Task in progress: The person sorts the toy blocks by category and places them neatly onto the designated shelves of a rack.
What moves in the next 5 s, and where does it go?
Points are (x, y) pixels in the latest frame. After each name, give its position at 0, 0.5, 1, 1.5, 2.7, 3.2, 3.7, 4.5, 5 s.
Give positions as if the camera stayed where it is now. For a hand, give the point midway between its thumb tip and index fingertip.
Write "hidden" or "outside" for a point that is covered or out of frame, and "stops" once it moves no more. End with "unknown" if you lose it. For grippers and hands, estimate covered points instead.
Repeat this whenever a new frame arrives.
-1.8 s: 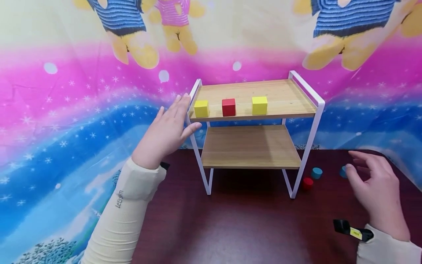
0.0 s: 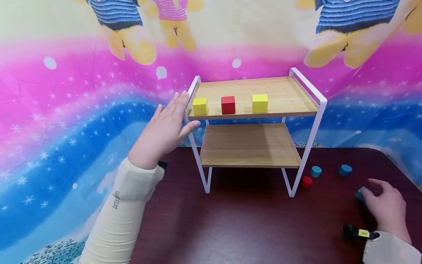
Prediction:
blue cube block: (360, 194) (364, 194) (365, 194) (364, 193) (363, 191) (363, 185) (354, 178) (343, 171) (341, 168)
right hand: (376, 186) (374, 189) (375, 192) (374, 193) (373, 190) (373, 184) (361, 176) (350, 171) (347, 168)

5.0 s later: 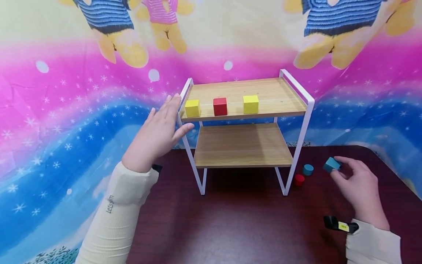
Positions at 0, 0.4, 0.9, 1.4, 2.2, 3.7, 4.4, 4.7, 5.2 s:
blue cube block: (332, 166) (330, 164) (328, 162) (329, 160) (327, 158) (322, 126) (308, 115) (302, 111) (293, 104)
right hand: (338, 166) (335, 163) (335, 161) (336, 158) (335, 155) (330, 122) (315, 112) (310, 110) (300, 103)

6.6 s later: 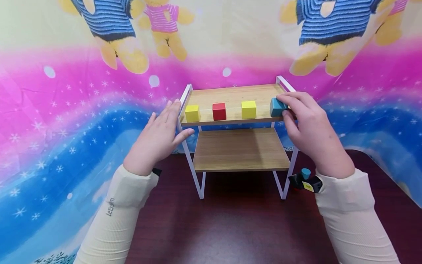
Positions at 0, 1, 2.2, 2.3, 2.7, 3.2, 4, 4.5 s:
right hand: (282, 105) (279, 107) (296, 112) (297, 114) (302, 122) (306, 132) (311, 150) (311, 159)

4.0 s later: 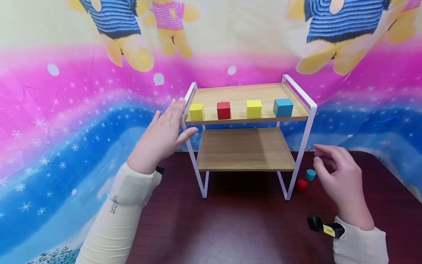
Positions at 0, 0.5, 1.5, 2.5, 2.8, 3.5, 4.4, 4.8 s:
right hand: (318, 151) (317, 160) (317, 171) (309, 182) (308, 184) stops

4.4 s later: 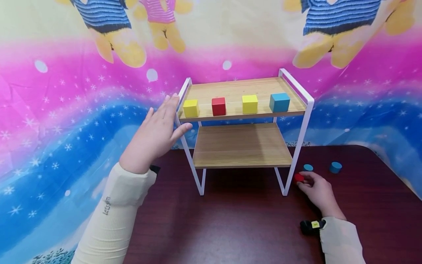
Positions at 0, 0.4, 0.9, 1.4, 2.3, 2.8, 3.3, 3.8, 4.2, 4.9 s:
red cylinder block: (299, 179) (299, 179) (301, 177) (303, 174) (305, 170) (306, 167) (309, 165) (309, 163) (306, 163) (295, 163)
right hand: (302, 180) (303, 179) (304, 178) (306, 175) (307, 171) (309, 168) (312, 164) (311, 162) (308, 162) (298, 161)

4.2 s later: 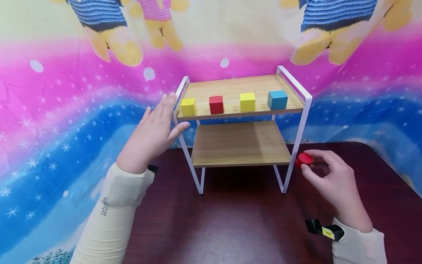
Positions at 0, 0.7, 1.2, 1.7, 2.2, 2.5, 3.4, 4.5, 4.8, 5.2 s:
red cylinder block: (304, 161) (293, 161) (278, 159) (262, 158) (248, 153) (242, 152) (221, 152) (205, 155) (202, 156) (199, 156)
right hand: (307, 160) (296, 159) (282, 159) (265, 157) (251, 153) (245, 152) (222, 153) (206, 156) (203, 156) (201, 157)

